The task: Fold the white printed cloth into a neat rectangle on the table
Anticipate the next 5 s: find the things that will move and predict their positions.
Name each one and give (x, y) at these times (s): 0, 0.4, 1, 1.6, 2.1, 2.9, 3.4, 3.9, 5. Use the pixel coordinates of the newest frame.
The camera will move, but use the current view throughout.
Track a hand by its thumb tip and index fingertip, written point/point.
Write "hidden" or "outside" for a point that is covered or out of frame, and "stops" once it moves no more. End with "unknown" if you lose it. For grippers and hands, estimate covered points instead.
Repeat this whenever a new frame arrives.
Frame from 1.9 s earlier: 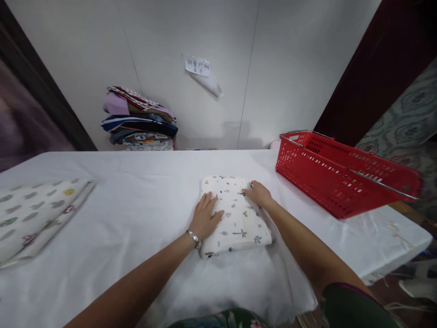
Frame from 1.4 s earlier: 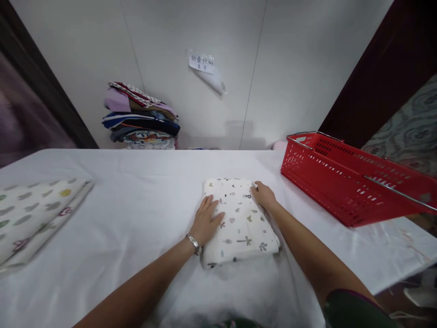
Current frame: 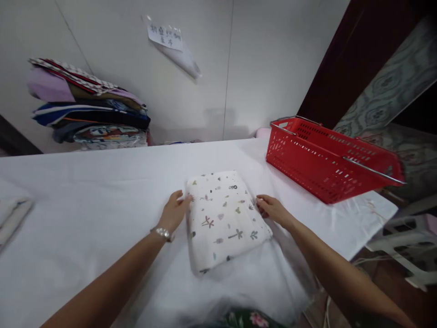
white cloth with small prints: (223, 217) (218, 213) (182, 220) (173, 226) (175, 222) (176, 221) (177, 220) stops
left hand: (191, 196)/(183, 191) (196, 203)/(184, 191) (156, 231)/(154, 226) (191, 256)/(182, 263) (196, 260)/(188, 263) (194, 257)/(190, 254) (191, 247)/(187, 249) (193, 249)/(189, 251) (199, 251)/(197, 241)
right hand: (256, 200)/(254, 198) (245, 221)/(243, 208) (225, 207)/(220, 204) (216, 203)/(208, 203) (220, 209)/(210, 207) (219, 207)/(210, 205) (218, 212)/(209, 207) (215, 207)/(207, 204) (216, 211)/(208, 205)

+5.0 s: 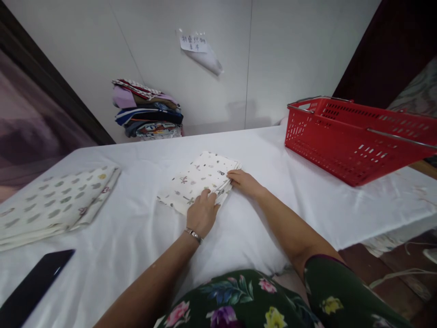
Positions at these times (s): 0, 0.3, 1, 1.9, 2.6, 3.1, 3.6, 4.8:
white cloth with small prints: (201, 181) (200, 181) (200, 183) (199, 181) (199, 183) (197, 185) (200, 190) (202, 188)
left hand: (216, 204)/(215, 199) (213, 203)/(212, 199) (211, 204)/(214, 195) (212, 204)/(213, 192) (211, 206)/(216, 195) (218, 221)/(217, 207) (187, 199)/(182, 186) (197, 196)/(191, 184)
right hand: (232, 182)/(225, 177) (230, 178)/(224, 175) (239, 164)/(241, 169) (232, 161)/(240, 167) (233, 163)/(237, 163) (225, 168)/(226, 157) (208, 177)/(211, 165) (229, 156)/(231, 159)

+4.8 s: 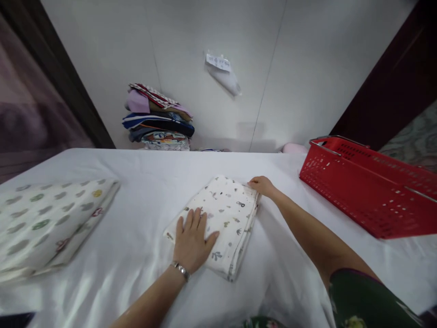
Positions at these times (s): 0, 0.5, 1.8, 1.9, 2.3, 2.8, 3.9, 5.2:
white cloth with small prints: (218, 220) (216, 220) (218, 218) (218, 217) (216, 216) (215, 218) (221, 219) (205, 220)
left hand: (215, 233)/(207, 214) (225, 247)/(223, 226) (237, 273)/(237, 242) (237, 273)/(238, 241) (242, 284)/(242, 244) (238, 274)/(237, 241) (200, 202)/(194, 202) (183, 215)/(171, 208)
right hand: (249, 184)/(250, 187) (252, 189)/(253, 189) (262, 192)/(261, 193) (262, 193)/(261, 194) (253, 191)/(249, 183) (216, 196)/(218, 184) (255, 199)/(266, 191) (206, 235)/(215, 210)

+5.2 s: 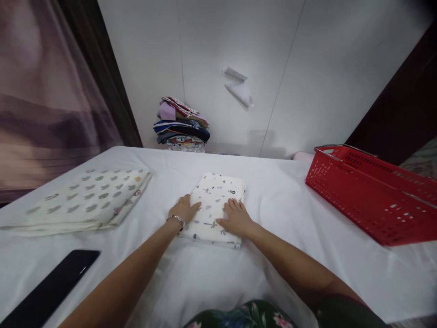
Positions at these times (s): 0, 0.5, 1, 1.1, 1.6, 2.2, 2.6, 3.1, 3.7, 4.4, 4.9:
white cloth with small prints: (216, 208) (216, 210) (217, 211) (217, 211) (217, 207) (215, 207) (221, 216) stops
left hand: (199, 201)/(189, 196) (210, 197)/(204, 187) (217, 184)/(211, 177) (217, 183)/(211, 176) (213, 200)/(209, 189) (198, 202)/(189, 204) (198, 211)/(191, 208) (207, 211)/(202, 201) stops
right hand: (217, 217)/(225, 201) (229, 189)/(238, 182) unknown

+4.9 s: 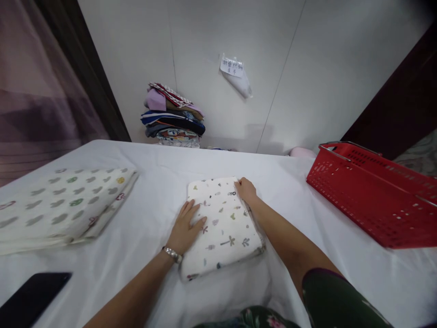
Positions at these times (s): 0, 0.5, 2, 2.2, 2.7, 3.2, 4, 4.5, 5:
right hand: (236, 182)/(238, 186) (238, 184)/(241, 186) (239, 183)/(241, 186) (241, 181)/(241, 185) (238, 179)/(240, 181) (240, 181)/(241, 185) (247, 210)/(251, 215) (252, 210)/(253, 215) (257, 232)/(263, 241)

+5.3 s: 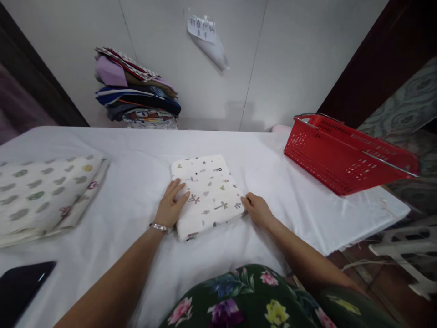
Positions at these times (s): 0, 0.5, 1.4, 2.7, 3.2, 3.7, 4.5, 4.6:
left hand: (189, 193)/(187, 185) (191, 195)/(188, 186) (205, 226)/(204, 210) (206, 230)/(207, 209) (204, 232)/(206, 211) (205, 232)/(207, 211) (212, 175)/(207, 164) (213, 174)/(208, 164)
right hand: (243, 198)/(247, 206) (249, 209)/(250, 211) (253, 211)/(253, 214) (227, 194)/(224, 185) (218, 162)/(221, 162) (221, 158)/(223, 159) stops

